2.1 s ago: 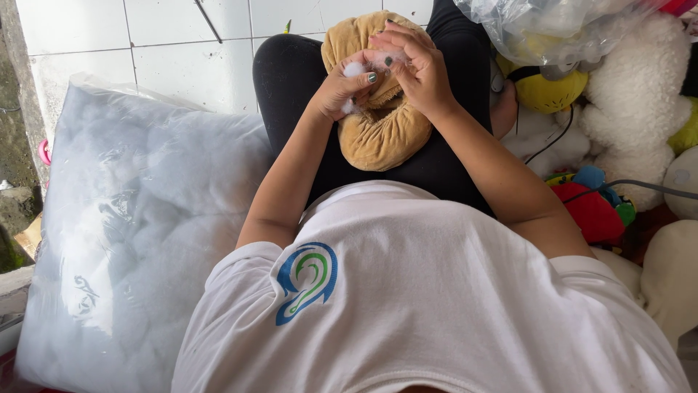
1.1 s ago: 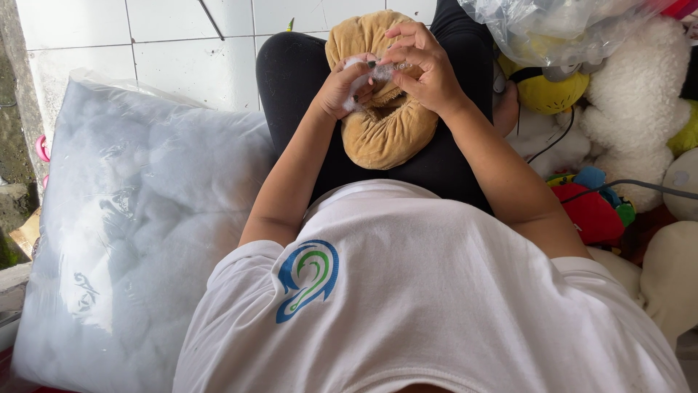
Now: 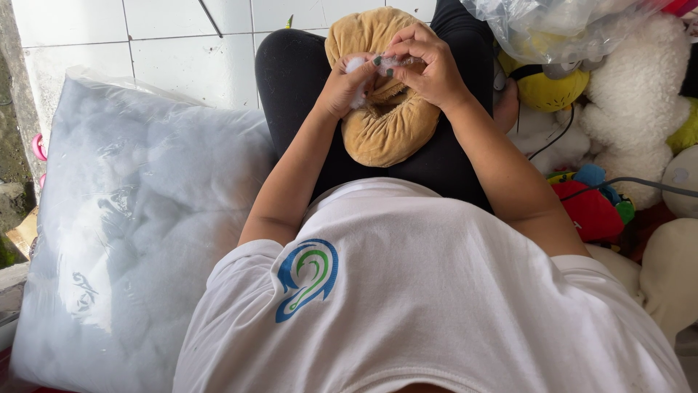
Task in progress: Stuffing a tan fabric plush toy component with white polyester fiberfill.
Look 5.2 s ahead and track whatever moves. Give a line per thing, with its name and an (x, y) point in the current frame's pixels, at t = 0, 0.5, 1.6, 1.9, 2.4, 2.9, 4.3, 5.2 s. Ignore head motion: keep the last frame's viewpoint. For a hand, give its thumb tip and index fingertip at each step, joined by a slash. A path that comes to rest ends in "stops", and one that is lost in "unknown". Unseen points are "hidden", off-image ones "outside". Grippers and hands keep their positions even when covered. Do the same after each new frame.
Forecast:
left hand: (378, 60)/(382, 72) (377, 62)/(378, 55) (380, 60)/(388, 59) (380, 61)/(386, 56) (378, 58)/(379, 62) (380, 63)/(381, 66) (379, 65)/(382, 65) (380, 62)/(382, 60)
right hand: (387, 67)/(382, 55) (395, 56)/(401, 57) (392, 53)/(400, 56) (387, 60)/(391, 58) (389, 63)/(391, 32) (382, 63)/(384, 60) (383, 66)/(381, 66) (392, 64)/(390, 52)

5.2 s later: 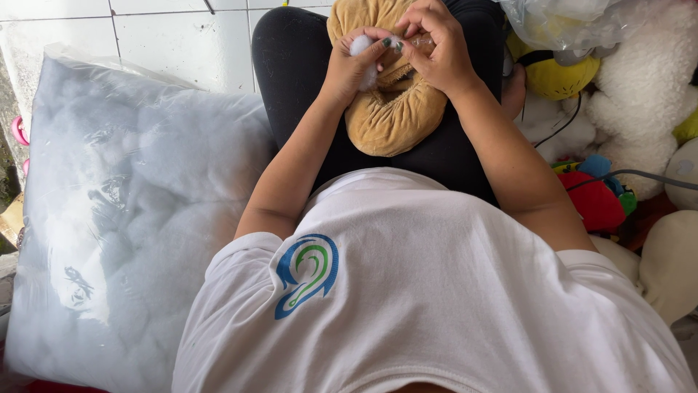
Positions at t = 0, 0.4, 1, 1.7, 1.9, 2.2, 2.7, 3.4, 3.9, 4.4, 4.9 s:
right hand: (401, 43)/(400, 31) (387, 45)/(391, 41) (400, 45)/(399, 41) (398, 39)/(399, 40) (399, 34)/(402, 39) (396, 41)/(397, 41) (400, 38)/(406, 40) (390, 48)/(388, 39) (397, 38)/(401, 40) (398, 41)/(402, 33) (406, 30)/(406, 35)

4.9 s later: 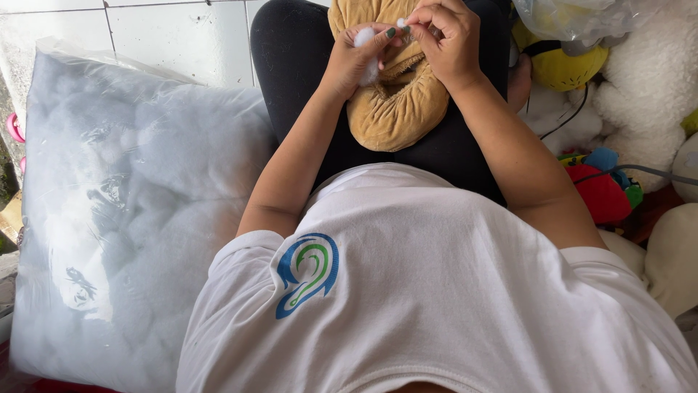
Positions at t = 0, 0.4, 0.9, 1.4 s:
wad of white fiberfill: (365, 43) (367, 45) (373, 48) (379, 48)
left hand: (391, 33)/(399, 30) (392, 33)/(399, 28) (399, 41)/(404, 36) (382, 46)/(381, 40)
right hand: (408, 19)/(408, 25) (401, 25)/(402, 29) (399, 29)/(401, 31) (430, 53)/(428, 63)

